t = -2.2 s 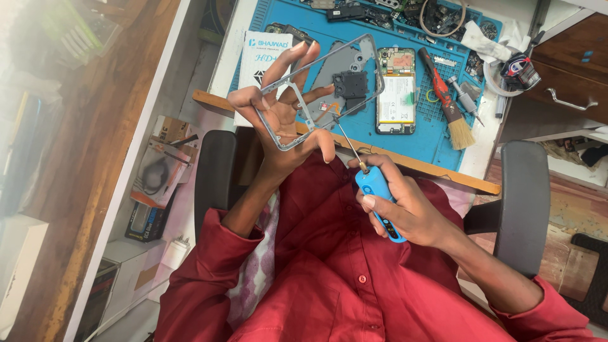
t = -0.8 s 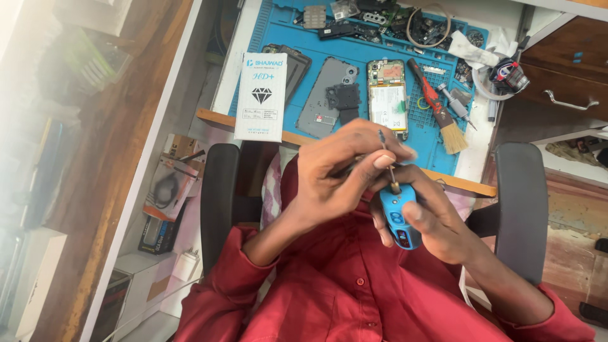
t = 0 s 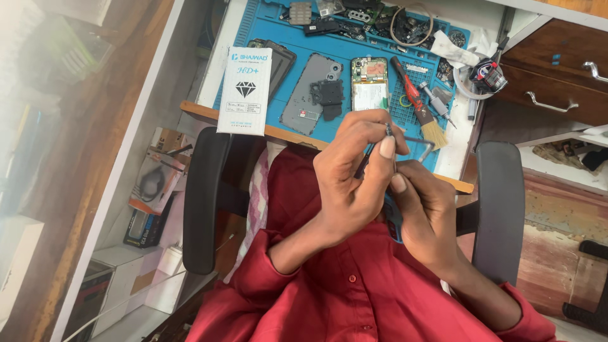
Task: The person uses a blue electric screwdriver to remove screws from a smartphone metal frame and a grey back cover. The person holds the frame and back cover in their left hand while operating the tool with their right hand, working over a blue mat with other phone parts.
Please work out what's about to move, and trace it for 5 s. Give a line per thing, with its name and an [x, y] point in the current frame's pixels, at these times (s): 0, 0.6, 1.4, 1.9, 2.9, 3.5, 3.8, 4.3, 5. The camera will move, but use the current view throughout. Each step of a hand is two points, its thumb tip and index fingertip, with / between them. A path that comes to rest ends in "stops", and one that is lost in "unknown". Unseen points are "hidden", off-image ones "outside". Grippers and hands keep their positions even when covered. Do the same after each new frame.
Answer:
blue electric screwdriver: [391, 207] [402, 175] [386, 203] [385, 202] [375, 213] [435, 189] [458, 188] [571, 159] [450, 157]
smartphone metal frame: [404, 152] [412, 140] [375, 119] [346, 119] [344, 118] [344, 118] [344, 118] [337, 121] [380, 134]
left hand: [389, 142]/[394, 150] [388, 136]/[394, 131] [320, 120]/[342, 115] [335, 121]/[343, 117] [343, 147]/[364, 152] [382, 164]/[385, 163] [408, 181]/[401, 175] [306, 122]/[292, 126] [339, 138]/[337, 135]
right hand: [396, 177]/[381, 181] [406, 174]/[397, 170] [381, 168]/[371, 182] [377, 163]/[368, 178] [370, 187]/[362, 193] [414, 176]/[413, 163] [434, 170]/[438, 164] [571, 102]/[580, 93] [419, 137]/[412, 124]

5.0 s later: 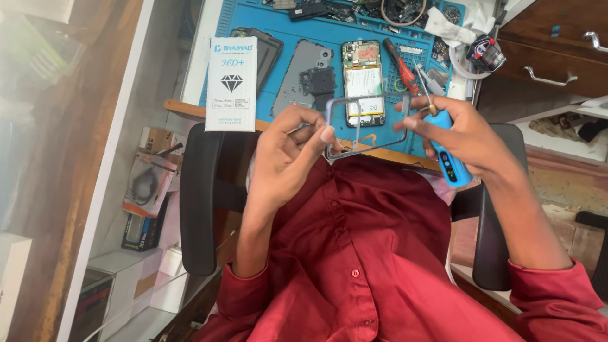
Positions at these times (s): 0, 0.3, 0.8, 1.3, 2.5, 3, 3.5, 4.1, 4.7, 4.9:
blue electric screwdriver: [444, 143] [460, 150] [424, 183] [378, 233] [363, 235] [361, 237] stops
smartphone metal frame: [369, 124] [395, 97] [338, 140] [271, 114] [274, 120] [272, 121] [268, 122] stops
left hand: [325, 132]/[324, 129] [296, 133]/[320, 141] [323, 133]/[344, 99] [222, 168]/[262, 92] [295, 130]/[275, 87] [286, 133]/[274, 87] [281, 144]/[270, 94] [263, 137]/[265, 98] [266, 142]/[273, 105] [266, 144]/[271, 109]
right hand: [411, 124]/[403, 110] [441, 119]/[433, 110] [395, 158]/[396, 133] [380, 214]/[359, 168] [355, 237]/[363, 195] [352, 238]/[360, 199] [349, 241]/[350, 192] [354, 239]/[354, 194] [353, 244]/[354, 202] [352, 245]/[354, 203]

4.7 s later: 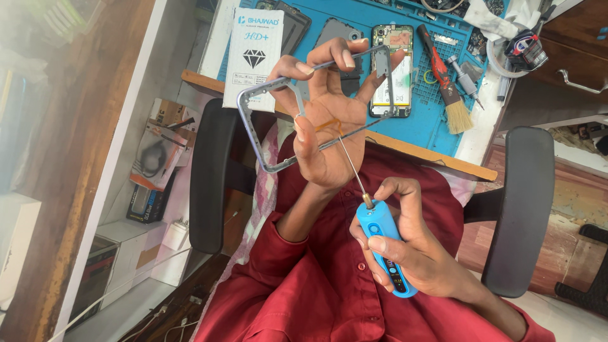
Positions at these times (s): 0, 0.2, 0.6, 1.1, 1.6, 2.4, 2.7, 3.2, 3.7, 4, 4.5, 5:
blue electric screwdriver: [383, 239] [383, 239] [383, 240] [386, 238] [389, 238] [395, 233] [403, 230] [393, 230] stops
smartphone metal frame: [316, 106] [315, 106] [308, 110] [306, 110] [303, 111] [302, 110] [288, 106] [293, 112] [292, 112] stops
left hand: [303, 127]/[313, 89] [302, 129]/[309, 92] [296, 141]/[295, 94] [286, 135]/[295, 99] [279, 136]/[293, 100] [265, 130]/[288, 98] [248, 126]/[275, 96] [256, 137]/[282, 100] [251, 135]/[281, 102] [251, 136]/[279, 101] [244, 136]/[276, 104] [242, 125]/[275, 100]
right hand: [373, 243]/[377, 199] [372, 243]/[377, 201] [374, 241]/[379, 200] [378, 234]/[384, 194] [379, 236]/[385, 197] [387, 230]/[394, 192] [397, 226]/[405, 187] [384, 229]/[388, 188] [384, 227]/[363, 190] [382, 232]/[393, 195] [385, 227]/[390, 182] [385, 228]/[369, 182]

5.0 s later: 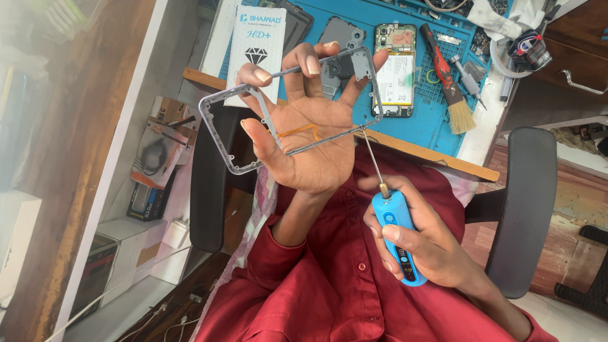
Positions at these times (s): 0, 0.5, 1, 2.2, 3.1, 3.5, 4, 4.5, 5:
blue electric screwdriver: [396, 230] [399, 227] [397, 227] [386, 225] [384, 228] [390, 227] [386, 227] [439, 167] [450, 157]
smartphone metal frame: [291, 109] [289, 109] [291, 110] [306, 117] [305, 116] [301, 109] [308, 113] [387, 106] [419, 103]
left hand: [245, 123]/[279, 99] [246, 129]/[278, 99] [251, 132]/[280, 101] [308, 152]/[299, 97] [303, 147]/[296, 99] [279, 127]/[285, 90] [299, 142]/[296, 95] [376, 70]/[408, 78] [373, 56]/[338, 28]
right hand: [387, 228]/[371, 183] [390, 226]/[397, 177] [385, 226]/[382, 168] [375, 229]/[363, 179] [375, 234]/[383, 193] [377, 228]/[363, 181] [374, 230]/[361, 179] [415, 153]/[440, 121] [428, 143]/[454, 115]

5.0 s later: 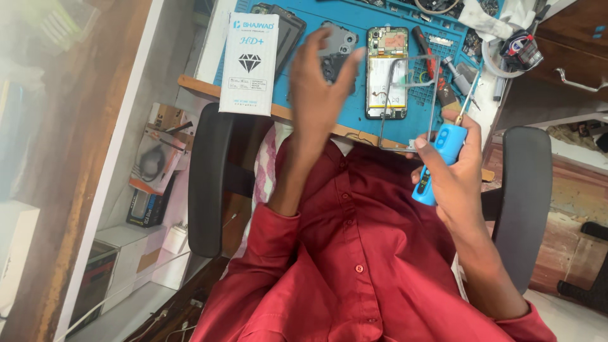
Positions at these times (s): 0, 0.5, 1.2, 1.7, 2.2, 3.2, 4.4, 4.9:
blue electric screwdriver: [443, 157] [440, 152] [441, 152] [436, 154] [435, 162] [388, 203] [380, 207] [381, 206]
smartphone metal frame: [409, 105] [397, 98] [400, 96] stops
grey phone back cover: [331, 59] [321, 63] [329, 57] [329, 53] [329, 61] [326, 62] [322, 64] [318, 65]
left hand: [363, 58]/[327, 31] [326, 99]/[296, 75] [330, 103]/[296, 99] [317, 78]/[304, 80] [295, 70]/[299, 76] [323, 91]/[324, 52] [324, 91]/[326, 54] [329, 94]/[321, 59]
right hand: [420, 143]/[445, 115] [416, 139]/[441, 108] [417, 137]/[441, 106] [413, 139]/[432, 112] [417, 149]/[434, 109] [375, 202]/[371, 166] [367, 210]/[384, 175] [368, 208]/[380, 174]

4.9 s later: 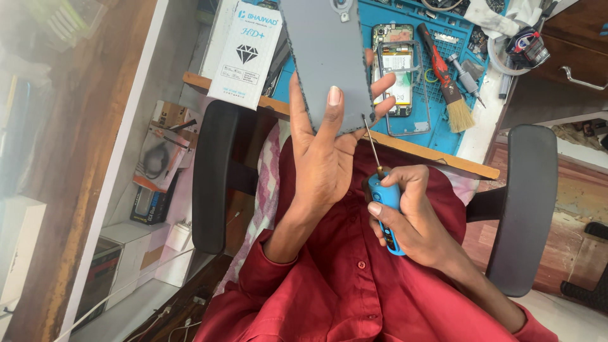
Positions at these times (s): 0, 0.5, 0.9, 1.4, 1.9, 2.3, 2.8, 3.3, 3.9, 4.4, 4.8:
grey phone back cover: [327, 57] [309, 55] [303, 55] [303, 54] [301, 53] [325, 63] [315, 67] [333, 70] [303, 66] [293, 66] [297, 66]
left hand: [335, 90]/[328, 56] [355, 99]/[347, 64] [346, 93]/[343, 56] [348, 90]/[348, 62] [349, 91]/[345, 54] [387, 122]/[364, 61] [380, 130]/[366, 97] [385, 148]/[378, 100] [344, 108]/[355, 72] [336, 103]/[349, 85] [335, 101]/[343, 73]
right hand: [372, 206]/[385, 172] [378, 203]/[370, 154] [381, 192]/[366, 140] [382, 191]/[363, 137] [374, 197]/[384, 161] [376, 196]/[389, 140] [378, 197]/[392, 144] [380, 199]/[389, 165] [376, 201]/[394, 163] [374, 204]/[387, 164] [377, 204]/[390, 166]

